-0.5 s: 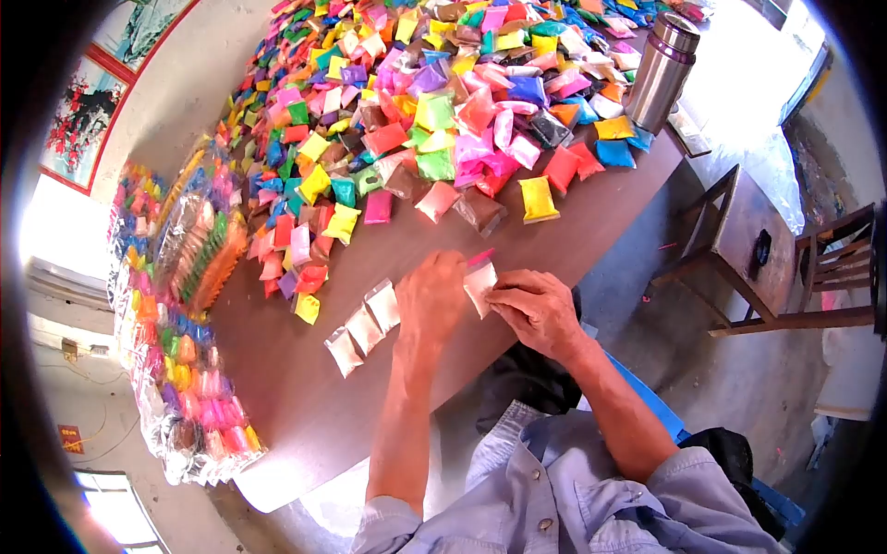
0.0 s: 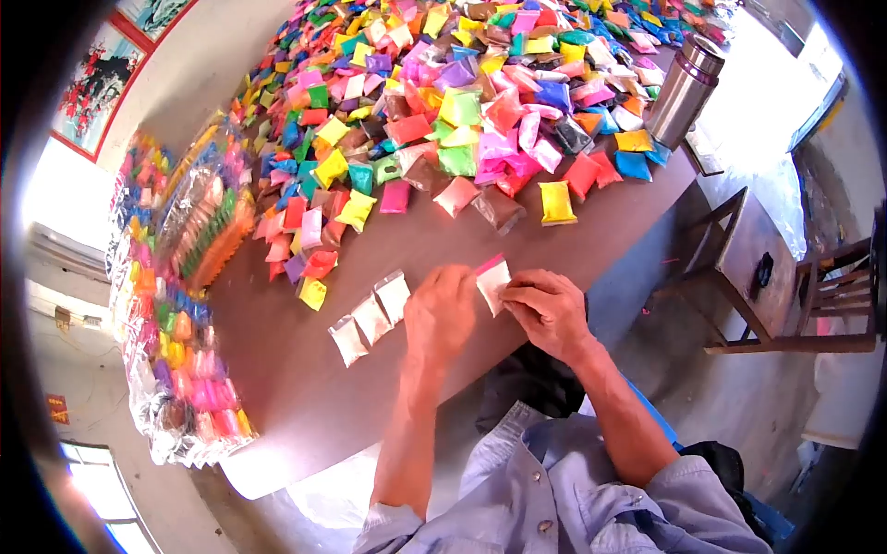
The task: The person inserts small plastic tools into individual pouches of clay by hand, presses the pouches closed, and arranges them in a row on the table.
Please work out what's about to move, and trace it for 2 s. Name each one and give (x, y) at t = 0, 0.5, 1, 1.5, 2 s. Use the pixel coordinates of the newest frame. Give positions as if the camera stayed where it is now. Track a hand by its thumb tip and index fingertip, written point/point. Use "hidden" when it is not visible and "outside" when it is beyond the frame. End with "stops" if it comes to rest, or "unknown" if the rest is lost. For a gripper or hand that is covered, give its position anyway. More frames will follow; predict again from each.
pink plastic tool: (486, 266) (326, 291) (287, 321) (281, 322) (279, 323)
white clay pouch: (495, 287) (490, 288) (486, 292) (439, 292) (328, 337)
left hand: (468, 280)/(462, 276) (319, 312)/(319, 310) (286, 339)/(289, 339) stops
right hand: (515, 302)/(510, 297) (501, 309)/(498, 281) (492, 328)/(483, 283) (457, 315)/(438, 291) (346, 360)/(324, 344)

